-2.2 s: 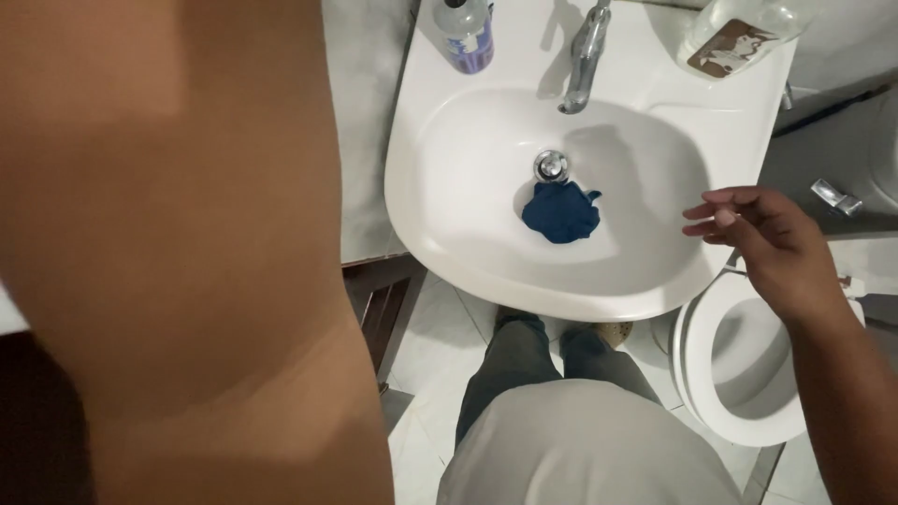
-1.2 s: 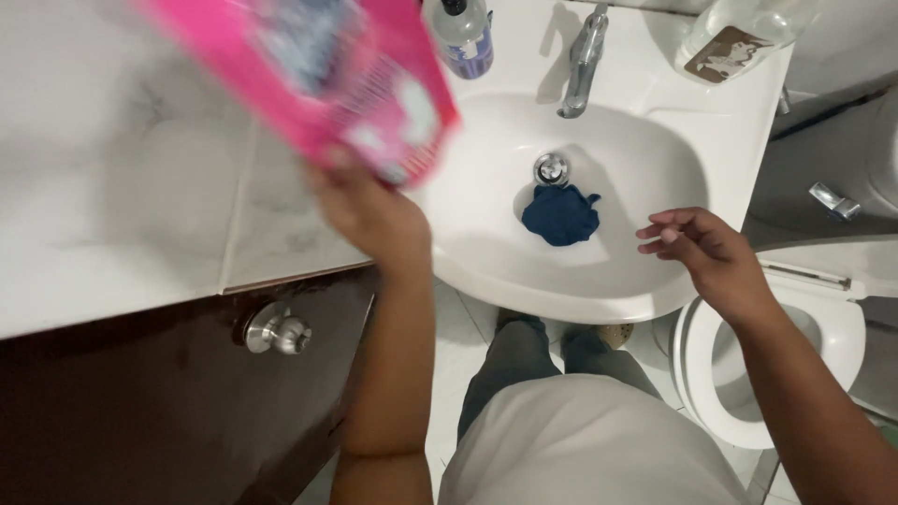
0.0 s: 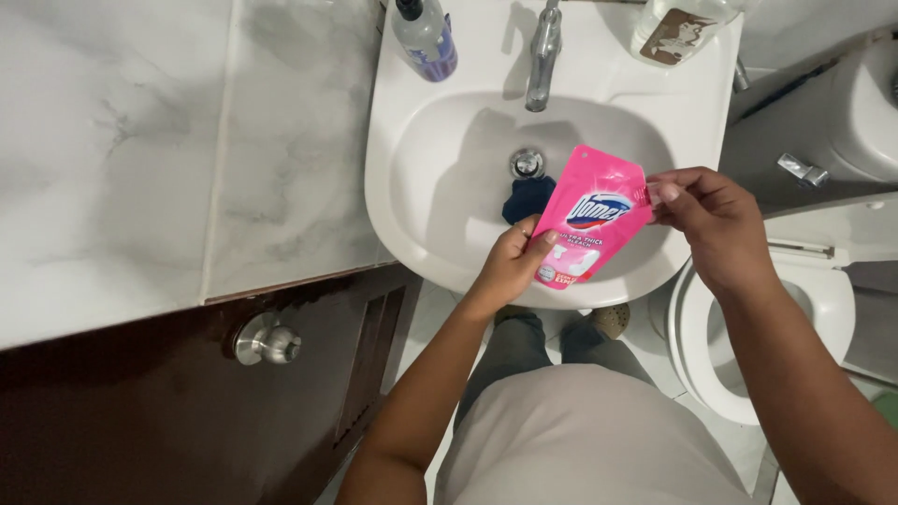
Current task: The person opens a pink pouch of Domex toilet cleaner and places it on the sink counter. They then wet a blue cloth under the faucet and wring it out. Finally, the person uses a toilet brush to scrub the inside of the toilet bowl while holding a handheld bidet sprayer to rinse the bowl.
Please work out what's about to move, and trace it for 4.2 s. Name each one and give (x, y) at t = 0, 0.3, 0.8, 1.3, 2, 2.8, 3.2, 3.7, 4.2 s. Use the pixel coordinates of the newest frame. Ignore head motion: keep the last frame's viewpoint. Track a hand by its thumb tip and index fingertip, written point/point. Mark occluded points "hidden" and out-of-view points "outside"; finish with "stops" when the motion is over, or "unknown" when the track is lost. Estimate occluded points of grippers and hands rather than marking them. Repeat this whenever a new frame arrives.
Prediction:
pink Domex pouch: (592, 217) (586, 239) (585, 247) (578, 250) (578, 250) (586, 244) (586, 234) stops
small clear plastic cap: (655, 192) (643, 206) (644, 209) (629, 224) (623, 234) hidden hidden hidden hidden
left hand: (550, 236)/(560, 224) (570, 245)/(572, 242) (568, 240)/(569, 241) (589, 248)/(591, 229) (584, 228)/(586, 235) (612, 225)/(584, 225) (609, 219)/(583, 221) (609, 216)/(586, 218) (602, 225)/(584, 220)
right hand: (667, 187)/(656, 180) (653, 204)/(640, 196) (640, 219)/(634, 206) (619, 241)/(623, 213) (612, 244)/(620, 221) (610, 197)/(621, 232) (610, 195)/(617, 225) (615, 202)/(621, 211) (614, 200)/(624, 218)

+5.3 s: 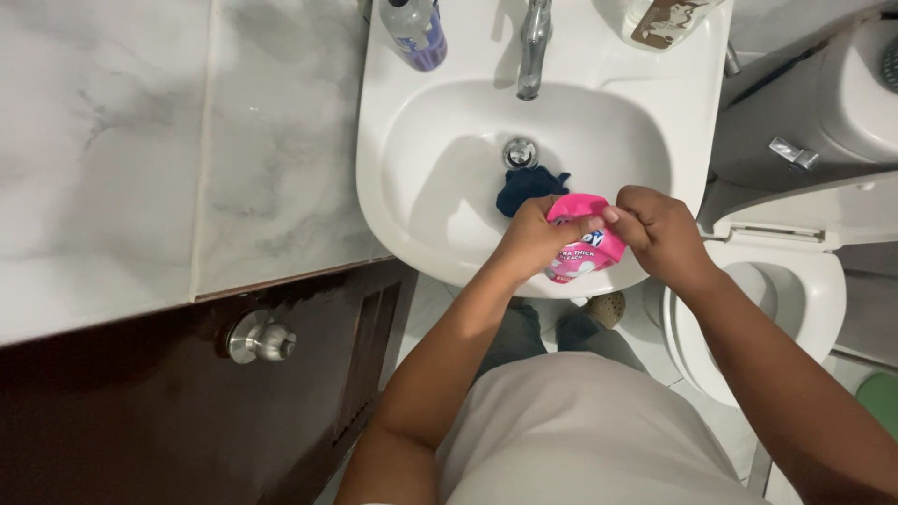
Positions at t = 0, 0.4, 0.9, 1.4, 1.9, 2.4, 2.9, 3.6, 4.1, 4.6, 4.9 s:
pink Domex pouch: (585, 238) (581, 231) (584, 219) (587, 221) (578, 225) (562, 217) (484, 203) (471, 213) (470, 219) (470, 226) (471, 226)
small clear plastic cap: hidden hidden (623, 209) (626, 213) (620, 219) (604, 215) (585, 212) (571, 217) (568, 220) stops
left hand: (608, 229)/(591, 220) (604, 210)/(595, 205) (599, 212)/(580, 206) (591, 216)/(576, 206) (579, 221)/(574, 208) (562, 209)/(561, 194) (557, 188)/(559, 201) (550, 196)/(550, 212) (550, 205)/(549, 217) stops
right hand: (605, 208)/(622, 229) (606, 204)/(623, 200) (626, 226)/(625, 205) (625, 228)/(625, 205) (619, 236)/(616, 206) (603, 233)/(610, 203) (582, 229)/(590, 197) (563, 231)/(573, 202) (561, 232)/(568, 206) stops

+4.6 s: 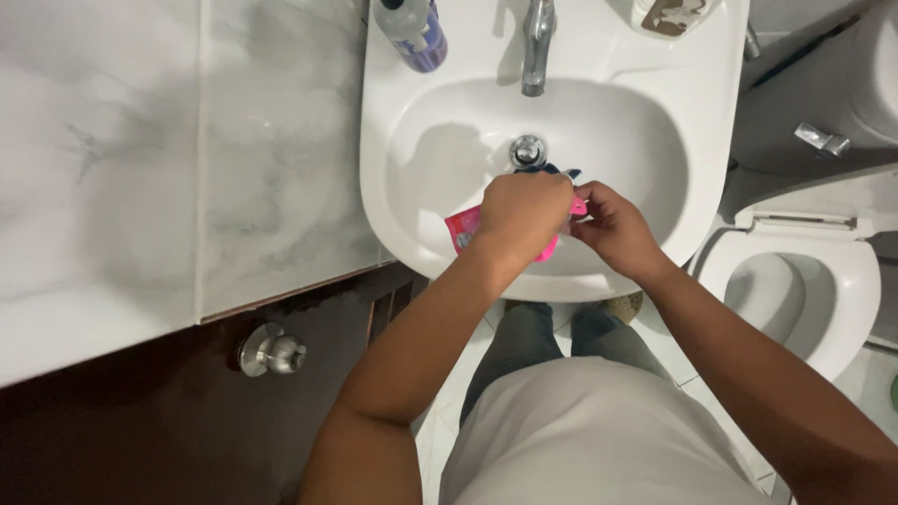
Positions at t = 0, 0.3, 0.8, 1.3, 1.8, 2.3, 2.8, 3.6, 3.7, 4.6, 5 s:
pink Domex pouch: (470, 227) (471, 228) (531, 249) (533, 247) (531, 215) (523, 228) (526, 238) (530, 241) (525, 241) (517, 233) (520, 234)
left hand: (546, 205)/(548, 219) (546, 205)/(548, 214) (540, 204)/(545, 213) (536, 200)/(541, 210) (538, 186)/(528, 173) (521, 192)/(512, 188) (530, 228)/(515, 209) (524, 233)/(510, 225) (518, 235)/(504, 224) (510, 225)/(509, 207) (507, 220)/(515, 210)
right hand: (564, 232)/(566, 205) (564, 235)/(568, 209) (562, 238)/(569, 212) (568, 236)/(566, 207) (572, 226)/(571, 212) (541, 239)/(538, 254) (550, 230)/(542, 254) (555, 231)/(547, 255) (553, 235)/(547, 255) (558, 233)/(550, 211) (554, 232)/(550, 213)

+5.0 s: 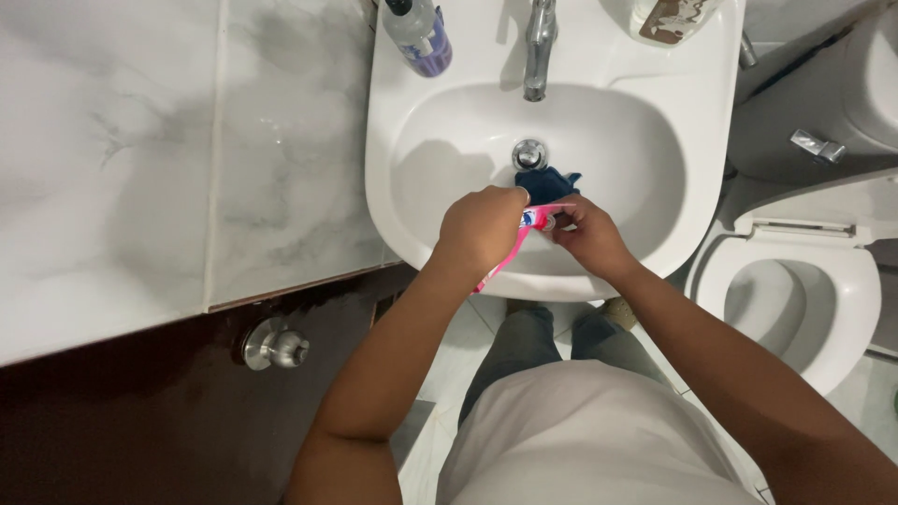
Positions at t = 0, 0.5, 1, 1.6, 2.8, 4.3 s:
pink Domex pouch: (518, 236) (513, 236) (528, 211) (538, 215) (515, 244) (508, 257)
small clear plastic cap: (549, 224) (551, 229) hidden hidden (565, 212) hidden
left hand: (505, 222)/(513, 213) (499, 219)/(500, 216) (525, 212)/(512, 194) (538, 231)/(531, 213) (508, 225)/(508, 224) (493, 227)/(493, 236)
right hand: (552, 236)/(548, 217) (558, 244)/(551, 224) (538, 246)/(538, 236) (542, 227)/(544, 231) (566, 225)/(564, 203) (538, 242)/(532, 220)

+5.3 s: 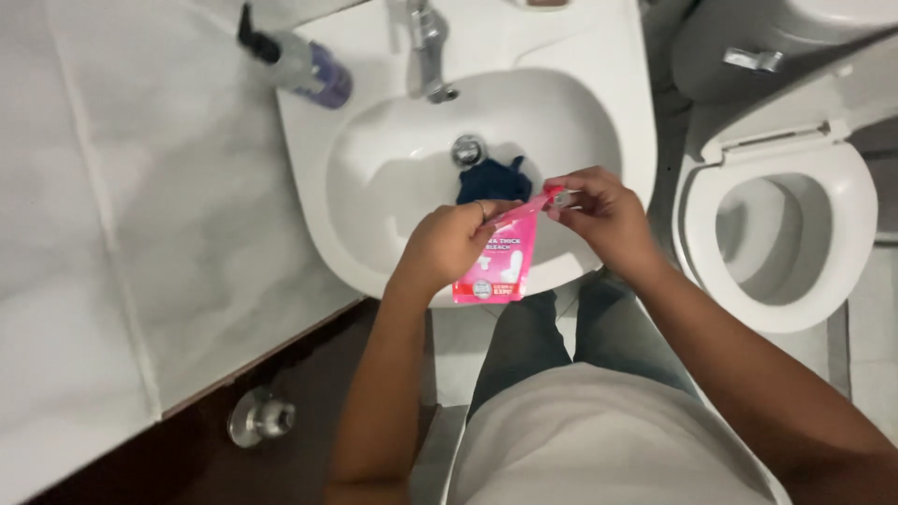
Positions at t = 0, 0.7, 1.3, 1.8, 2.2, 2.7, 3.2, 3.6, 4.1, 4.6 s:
pink Domex pouch: (502, 250) (859, 232) outside outside (523, 164) (381, 148) (389, 150) (391, 142) (379, 133) (276, 57)
small clear plastic cap: (560, 199) (858, 248) (885, 261) (843, 200) (674, 150) (582, 193) (574, 200) (576, 191) (539, 189) (538, 194)
left hand: (498, 229)/(505, 221) (724, 228)/(735, 219) (842, 229)/(867, 214) (764, 183)/(794, 154) (498, 181)/(497, 175) (386, 172)/(381, 166) (395, 170)/(386, 169) (403, 162)/(402, 151) (396, 158)/(396, 152) (328, 98)/(317, 93)
right hand: (554, 214)/(555, 179) (841, 262)/(869, 245) (874, 276)/(893, 261) (837, 221)/(857, 203) (662, 161)/(690, 135) (574, 209)/(587, 184) (573, 212)/(577, 187) (574, 211)/(585, 186) (532, 202)/(550, 179) (530, 207)/(545, 186)

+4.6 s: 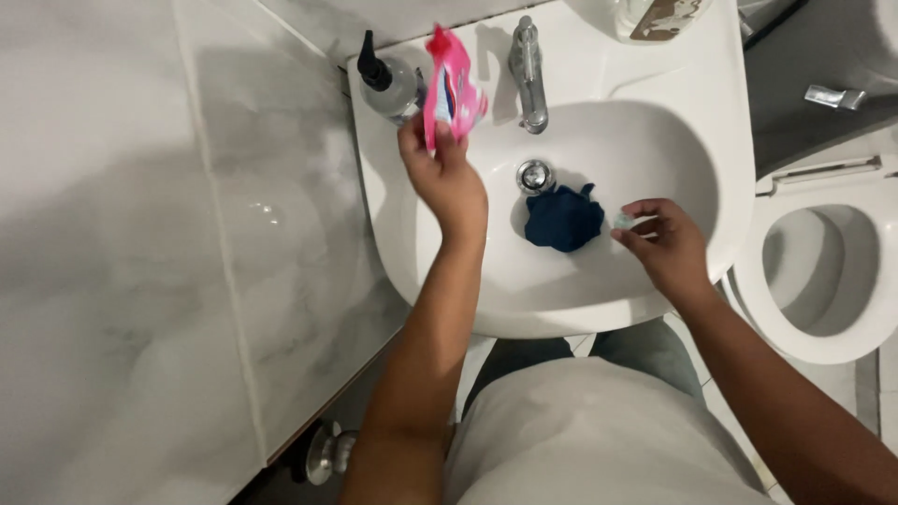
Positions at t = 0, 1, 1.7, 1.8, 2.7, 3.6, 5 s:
pink Domex pouch: (452, 88) (469, 33) stops
small clear plastic cap: (623, 222) hidden (532, 134) (533, 137) (526, 156) hidden (539, 151)
chrome faucet lever: (525, 45) (525, 45) (516, 24) (518, 26) (508, 24) hidden hidden
left hand: (440, 119)/(429, 114) (554, 127)/(525, 83) (514, 68)/(520, 29) (515, 64)/(520, 32) (518, 55)/(515, 30) (517, 44)/(513, 40) (527, 41)/(520, 29)
right hand: (615, 235)/(631, 215) (548, 179)/(548, 155) (529, 153)/(530, 130) (531, 151)/(531, 126) (527, 168)/(527, 147) (515, 141)/(518, 114) (544, 167)/(540, 143)

